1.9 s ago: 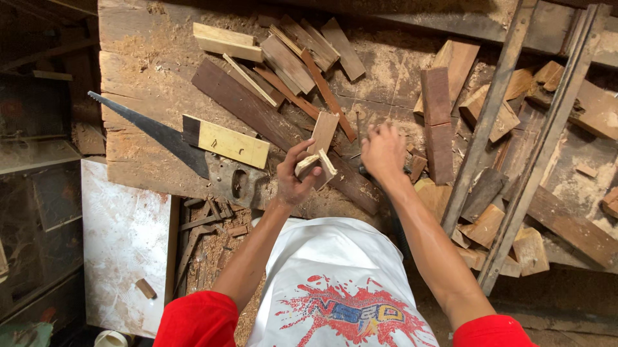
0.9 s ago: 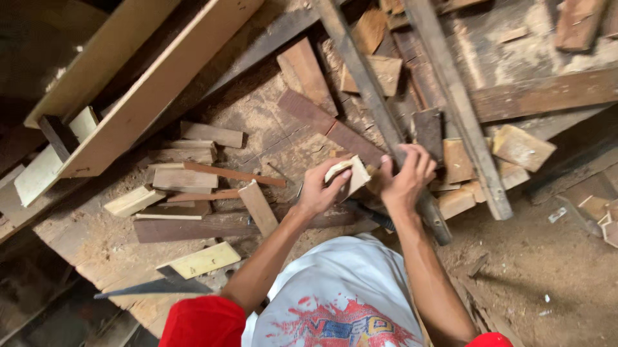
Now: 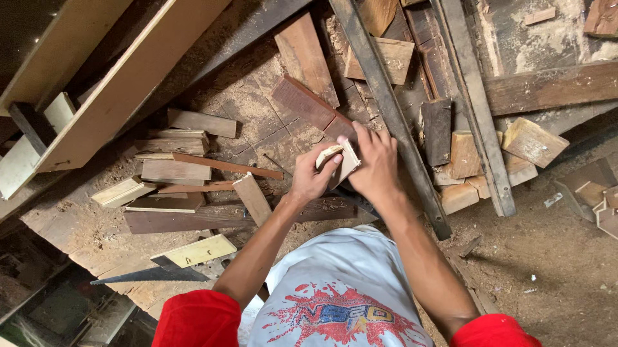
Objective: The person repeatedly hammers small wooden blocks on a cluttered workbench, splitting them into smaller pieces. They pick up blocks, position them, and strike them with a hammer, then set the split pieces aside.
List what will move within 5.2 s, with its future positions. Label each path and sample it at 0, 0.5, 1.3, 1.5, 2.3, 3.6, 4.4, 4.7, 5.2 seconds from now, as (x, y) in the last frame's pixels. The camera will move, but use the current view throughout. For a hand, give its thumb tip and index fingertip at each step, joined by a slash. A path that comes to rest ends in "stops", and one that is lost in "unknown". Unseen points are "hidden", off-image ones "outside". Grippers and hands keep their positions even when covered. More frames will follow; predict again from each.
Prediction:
small tan wooden block: (348, 161) (338, 162) (344, 167) (339, 172) (319, 195) (279, 197) (292, 212) stops
small pale wooden block: (328, 155) (320, 157) (325, 161) (321, 166) (296, 175) (271, 215) hidden hidden hidden
small metal nail: hidden hidden hidden hidden (347, 184) (309, 195) (320, 203) (317, 213) (307, 232)
left hand: (340, 156)/(339, 145) (331, 156)/(330, 144) (335, 163)/(334, 152) (332, 167)/(331, 155) (303, 180)/(323, 165) (276, 224)/(264, 197) (303, 224)/(304, 219) (304, 221)/(308, 216) (306, 228)/(309, 221)
right hand: (347, 144)/(356, 123) (369, 122)/(381, 106) (359, 126)/(357, 120) (360, 129)/(352, 124) (350, 180)/(345, 160) (314, 198)/(316, 186) (325, 201)/(326, 198) (321, 215)/(321, 209) (315, 231)/(310, 227)

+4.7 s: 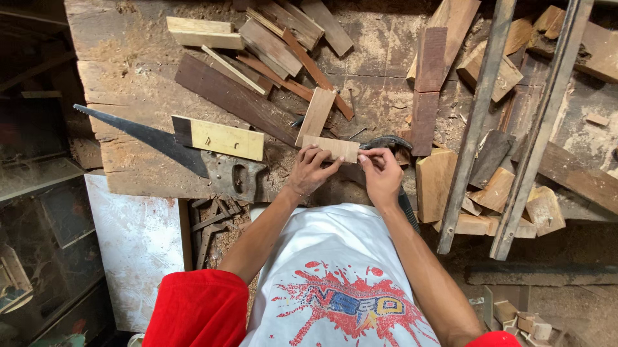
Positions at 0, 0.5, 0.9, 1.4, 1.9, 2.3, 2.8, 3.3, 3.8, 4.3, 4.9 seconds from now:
small pale wooden block: hidden hidden hidden hidden hidden hidden hidden (349, 165) (342, 175) (335, 184) (335, 184)
small metal nail: (359, 155) (346, 166) (344, 170) (344, 168) (346, 168) (347, 168) (348, 168) hidden hidden hidden hidden
left hand: (330, 168)/(342, 160) (332, 173)/(341, 165) (335, 174)/(339, 170) (343, 176)/(340, 165) (342, 172)/(340, 169) (342, 171)/(339, 167) (342, 174)/(343, 170) (343, 166)/(342, 160) (342, 165)/(340, 160) (346, 171)/(346, 166) (351, 168)/(351, 162)
right hand: (362, 158)/(365, 153) (353, 167)/(352, 161) (350, 170)/(350, 162) (348, 170)/(348, 163) (369, 165)/(368, 159) (349, 181)/(359, 164) (353, 168)/(357, 164) (356, 167)/(361, 151) (360, 156)/(360, 160) (369, 162)/(375, 161) (383, 171)/(395, 161)

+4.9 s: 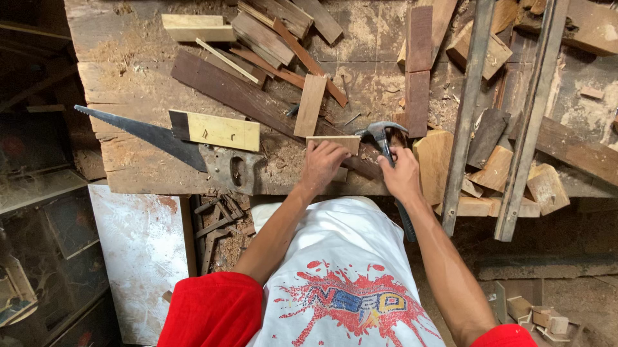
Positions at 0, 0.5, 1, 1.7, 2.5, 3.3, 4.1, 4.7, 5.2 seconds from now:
claw hammer with black handle: (389, 160) (412, 184) (413, 202) (394, 218) (373, 213) (394, 257) (387, 262) (370, 255) (354, 234)
small tan wooden block: (333, 145) (346, 146) (344, 154) (339, 149) (342, 144) (338, 153) (337, 153) (335, 150) (338, 147)
longer tan wooden slat: (310, 105) (306, 104) (298, 103) stops
left hand: (349, 157)/(349, 151) (356, 161)/(356, 155) (354, 160)/(355, 154) (347, 167)/(346, 162) (348, 166)/(354, 161) (345, 169)/(348, 164) stops
right hand: (381, 158)/(392, 148) (398, 170)/(409, 166) (393, 185)/(404, 175) (382, 199)/(395, 192) (367, 210)/(373, 199) (380, 215)/(386, 203) (374, 221)/(381, 204) (372, 217)/(379, 205) (362, 212)/(371, 198)

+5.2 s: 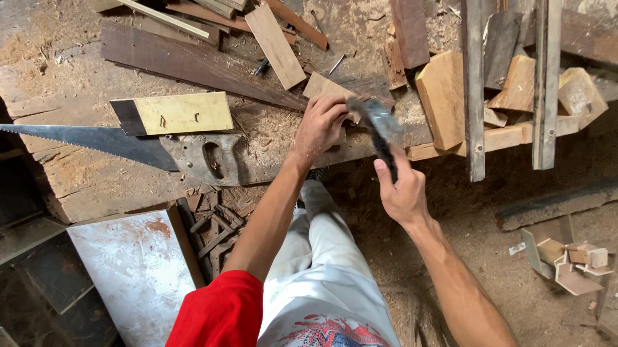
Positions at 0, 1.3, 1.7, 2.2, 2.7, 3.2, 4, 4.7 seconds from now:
claw hammer with black handle: (384, 149) (389, 151) (388, 152) (380, 156) (381, 157) (380, 155) (386, 133) (376, 140)
small tan wooden block: (331, 95) (329, 98) (329, 95) (326, 95) (326, 96) (327, 95) (327, 82) (328, 83)
left hand: (346, 118)/(346, 110) (340, 117)/(342, 114) (339, 112)/(341, 111) (336, 114)/(338, 113) (339, 118)/(337, 113) (339, 116)/(338, 110) (340, 96)/(342, 91) (337, 97)/(343, 92)
right hand: (379, 159)/(385, 143) (384, 163)/(389, 146) (382, 165)/(387, 150) (376, 163)/(380, 141) (378, 164)/(383, 145) (376, 164)/(380, 148) (378, 150)/(387, 129) (373, 153)/(384, 128)

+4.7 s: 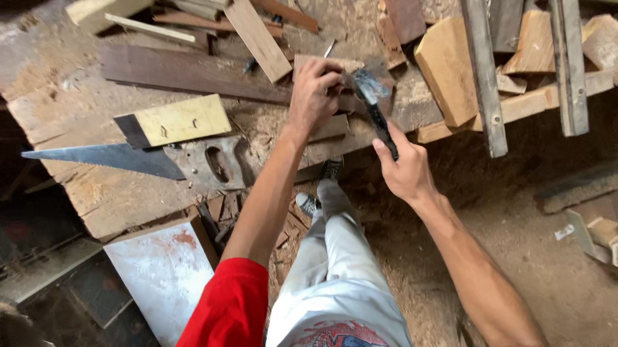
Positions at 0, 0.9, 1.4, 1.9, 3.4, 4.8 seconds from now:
claw hammer with black handle: (381, 126) (389, 122) (388, 116) (397, 108) (408, 94) (407, 128)
left hand: (338, 85)/(343, 80) (342, 84)/(339, 56) (339, 90)/(339, 53) (343, 89)/(336, 56) (338, 94)/(343, 65) (345, 89)/(359, 77)
right hand: (379, 140)/(389, 113) (386, 139)/(400, 115) (383, 127)/(393, 98) (388, 126)/(398, 99) (399, 109)/(395, 97) (399, 137)/(396, 120)

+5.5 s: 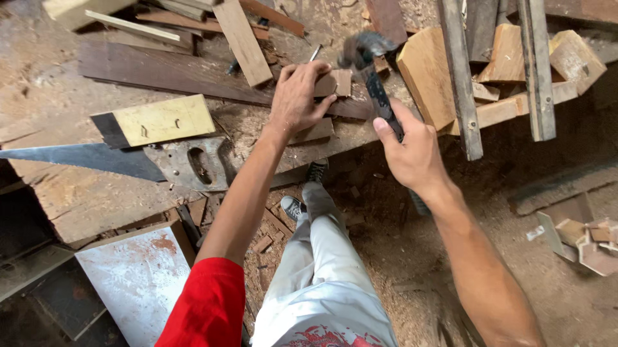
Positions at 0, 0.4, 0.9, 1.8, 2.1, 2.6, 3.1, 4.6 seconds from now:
claw hammer with black handle: (384, 106) (385, 113) (402, 130) (383, 154) (388, 148) (384, 106) (370, 77) (383, 117)
small tan wooden block: (323, 82) (327, 87) (321, 100) (316, 126) (318, 87) (316, 85) (319, 85) (325, 84)
small pale wooden block: (311, 131) (311, 131) (311, 131) (320, 129) (320, 108) (323, 94) stops
small metal nail: hidden hidden hidden hidden hidden (315, 74) (326, 85) (334, 86)
left hand: (333, 99)/(326, 67) (334, 106)/(331, 78) (319, 104)/(323, 103) (312, 139)/(319, 118) (322, 99)/(327, 89) (316, 97)/(323, 80) (332, 107)/(324, 64) (339, 101)/(331, 64)
right hand: (377, 121)/(380, 96) (380, 130)/(385, 107) (394, 149)/(397, 123) (374, 168)/(378, 145) (377, 165)/(381, 141) (356, 126)/(374, 114) (340, 95)/(363, 84) (374, 130)/(378, 131)

